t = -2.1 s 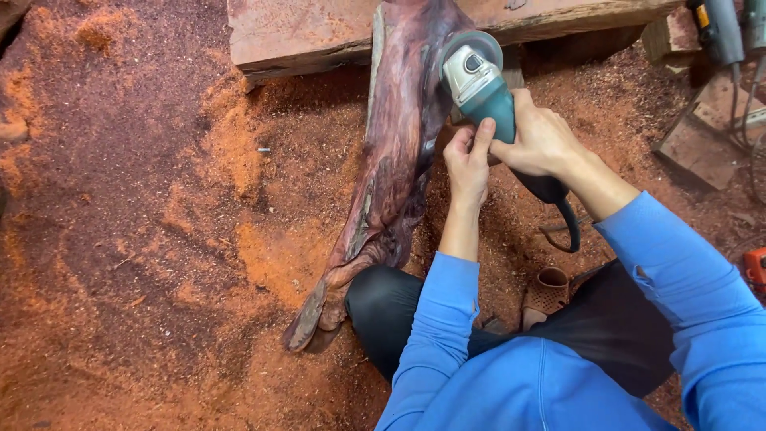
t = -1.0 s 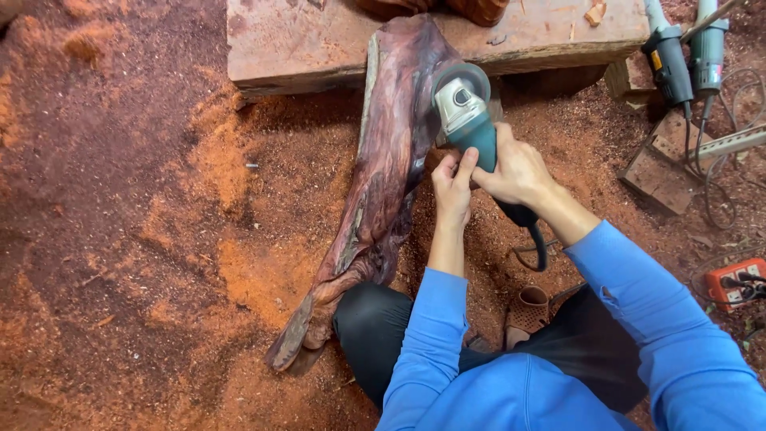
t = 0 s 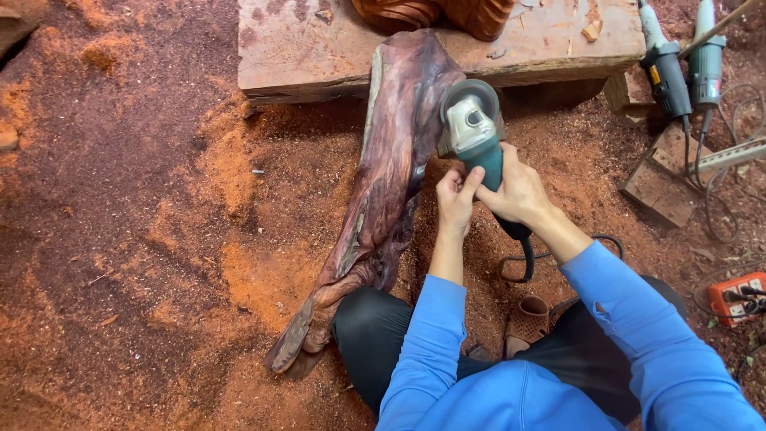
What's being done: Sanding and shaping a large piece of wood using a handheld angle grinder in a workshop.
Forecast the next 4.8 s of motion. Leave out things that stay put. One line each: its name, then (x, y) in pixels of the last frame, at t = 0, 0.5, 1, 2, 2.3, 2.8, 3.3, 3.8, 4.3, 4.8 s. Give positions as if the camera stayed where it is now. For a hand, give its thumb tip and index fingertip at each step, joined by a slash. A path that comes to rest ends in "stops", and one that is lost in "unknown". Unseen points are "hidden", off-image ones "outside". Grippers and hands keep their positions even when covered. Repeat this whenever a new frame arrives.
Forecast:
teal angle grinder: (480, 152) (477, 154) (474, 149) (479, 157) (491, 164) (484, 160) (491, 147) (506, 129) (547, 103) (516, 106)
left hand: (478, 165)/(475, 175) (474, 167)/(473, 173) (473, 163)/(473, 173) (479, 171)/(477, 176) (497, 179)/(490, 179) (491, 176)/(485, 171) (498, 161)/(491, 158) (514, 140)/(510, 146) (562, 114)/(550, 120) (532, 109)/(532, 128)
right hand: (473, 180)/(495, 150) (473, 186)/(495, 146) (474, 182)/(495, 142) (478, 187)/(501, 151) (491, 195)/(506, 157) (485, 186)/(502, 151) (493, 174)/(508, 140) (515, 164)/(526, 126) (563, 135)/(561, 85) (541, 131)/(529, 104)

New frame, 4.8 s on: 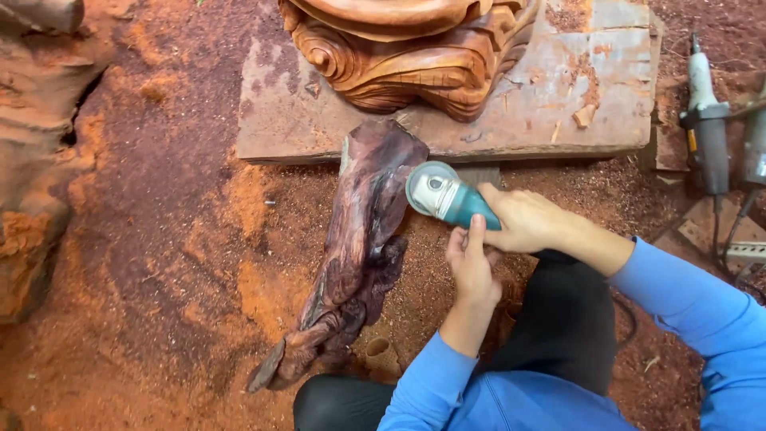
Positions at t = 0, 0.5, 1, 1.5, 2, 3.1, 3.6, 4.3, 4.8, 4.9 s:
teal angle grinder: (464, 206) (477, 172) (477, 166) (438, 203) (433, 169) (407, 173) (398, 180) (438, 155) (419, 217) (425, 205)
left hand: (476, 215)/(480, 228) (490, 197)/(490, 194) (496, 194)/(486, 181) (475, 244)/(467, 219) (468, 222)/(462, 193) (454, 213)/(440, 184) (446, 219)/(430, 191) (467, 206)/(456, 161) (461, 260)/(438, 223) (468, 253)/(448, 212)
right hand: (481, 239)/(483, 201) (483, 208)/(487, 167) (471, 191)/(478, 172) (460, 232)/(464, 191) (444, 207)/(462, 164) (424, 202)/(437, 162) (416, 212)/(430, 173) (442, 167)/(458, 152) (440, 247)/(448, 211) (443, 240)/(455, 203)

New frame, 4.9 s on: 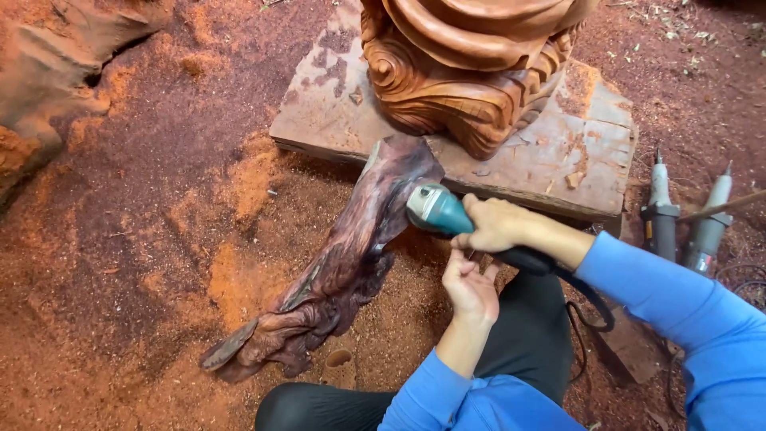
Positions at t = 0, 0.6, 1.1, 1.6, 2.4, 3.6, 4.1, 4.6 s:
teal angle grinder: (446, 213) (469, 214) (460, 230) (537, 225) (420, 247) (416, 230) (407, 239) (397, 245)
left hand: (474, 262)/(463, 226) (496, 280)/(479, 237) (475, 286)/(475, 264) (377, 286)/(366, 269) (454, 297)/(433, 270) (446, 290)/(412, 256) (403, 280)/(393, 243) unknown
right hand: (456, 244)/(471, 219) (469, 245)/(484, 221) (469, 261)/(487, 237) (521, 254)/(522, 215) (415, 276)/(426, 240) (410, 257)/(418, 233) (422, 269)/(423, 249) (397, 281)/(399, 258)

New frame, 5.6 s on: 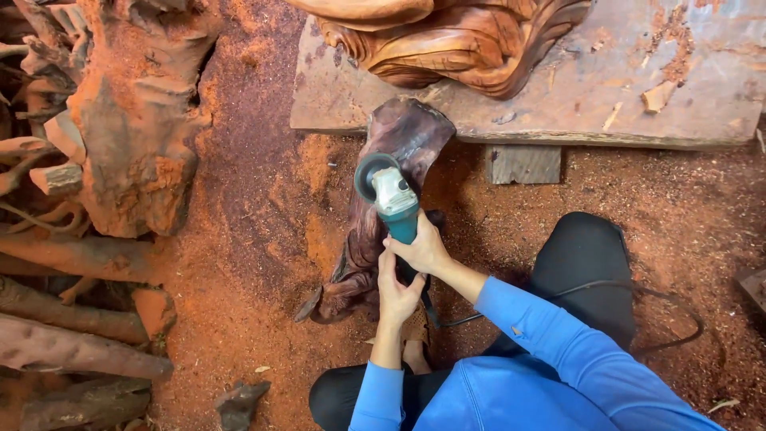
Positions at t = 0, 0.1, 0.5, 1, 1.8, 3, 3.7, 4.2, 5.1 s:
teal angle grinder: (400, 217) (394, 217) (398, 223) (404, 230) (399, 249) (396, 255) (391, 253) (402, 245) (401, 252)
left hand: (424, 272)/(395, 236) (425, 272)/(395, 237) (428, 280)/(395, 242) (423, 285)/(392, 247) (418, 298)/(386, 263) (422, 305)/(388, 271) (413, 303)/(383, 266) stops
right hand: (382, 244)/(401, 215) (382, 245)/(399, 217) (382, 251)/(400, 220) (381, 256)/(398, 226) (379, 272)/(393, 246) (379, 283)/(394, 249) (374, 278)/(390, 249) (389, 270)/(392, 244) (391, 276)/(391, 252)

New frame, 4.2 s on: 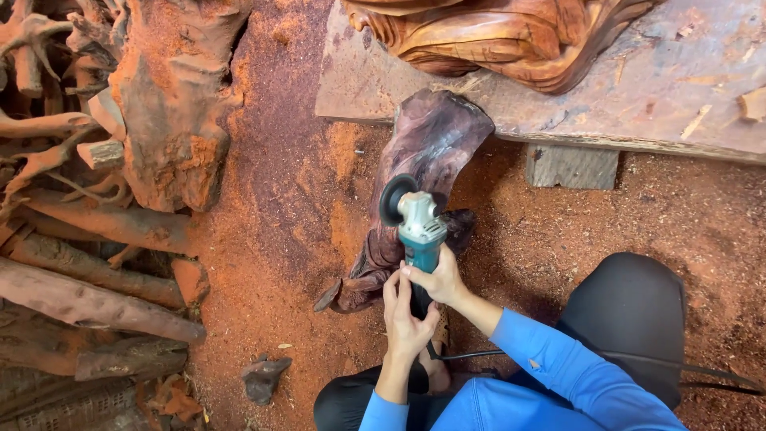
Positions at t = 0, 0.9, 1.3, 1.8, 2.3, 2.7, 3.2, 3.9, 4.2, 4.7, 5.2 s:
teal angle grinder: (421, 245) (420, 252) (404, 256) (508, 233) (482, 280) (457, 277) (452, 257) (417, 240) (416, 238) (466, 256) (449, 257)
gnarled dark reddish wood piece: (395, 210) (395, 210) (395, 210) (395, 210) (389, 201) (395, 198) (386, 204) (383, 198) (383, 194) (398, 203) (394, 200)
left hand: (433, 306)/(407, 265) (435, 304)/(404, 269) (385, 319)/(356, 295) (329, 305)/(325, 308) (329, 286)/(337, 277) (326, 265)/(338, 258) (314, 252)/(330, 254) (321, 249)/(337, 255) (321, 250)/(336, 254) (327, 272)/(336, 271) (327, 276)/(339, 265)
right hand: (406, 272)/(410, 244) (409, 277)/(410, 251) (399, 285)/(391, 256) (519, 243)/(495, 199) (490, 300)/(470, 251) (452, 297)/(446, 244) (431, 273)/(451, 242) (408, 258)/(424, 230) (407, 255)/(424, 230) (459, 269)/(475, 240) (462, 278)/(455, 245)

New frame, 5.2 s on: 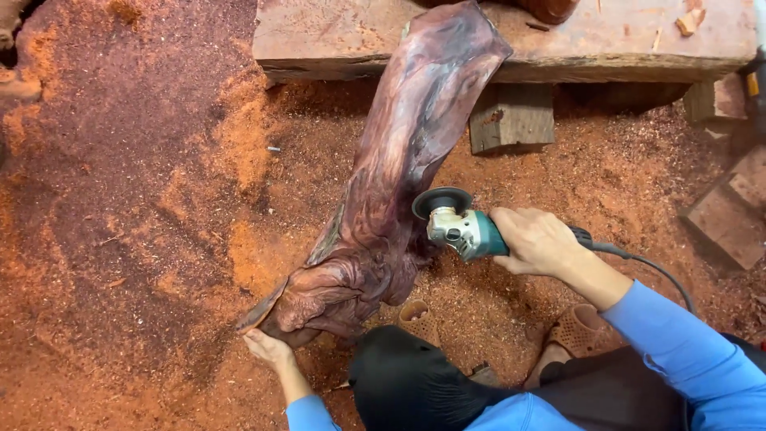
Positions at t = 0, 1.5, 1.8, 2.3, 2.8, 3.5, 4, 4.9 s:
teal angle grinder: (483, 235) (585, 164) (583, 173) (496, 175) (477, 163) (637, 155) (629, 177) (510, 163)
gnarled dark reddish wood piece: (379, 198) (389, 188) (382, 183) (367, 186) (360, 187) (355, 199) (371, 193) (394, 210)
left hand: (249, 333)/(251, 323) (341, 279)/(308, 266) (352, 249)/(300, 233) (330, 232)/(294, 220) (319, 231)/(292, 220) (316, 243)/(279, 229) (331, 240)/(285, 226) (511, 216)/(501, 193)
right hand: (501, 255)/(497, 216) (558, 194)/(564, 154) (558, 195)/(562, 161) (484, 200)/(495, 162) (466, 190)/(476, 156) (617, 188)/(617, 142) (604, 207)/(621, 165) (506, 196)/(529, 154)

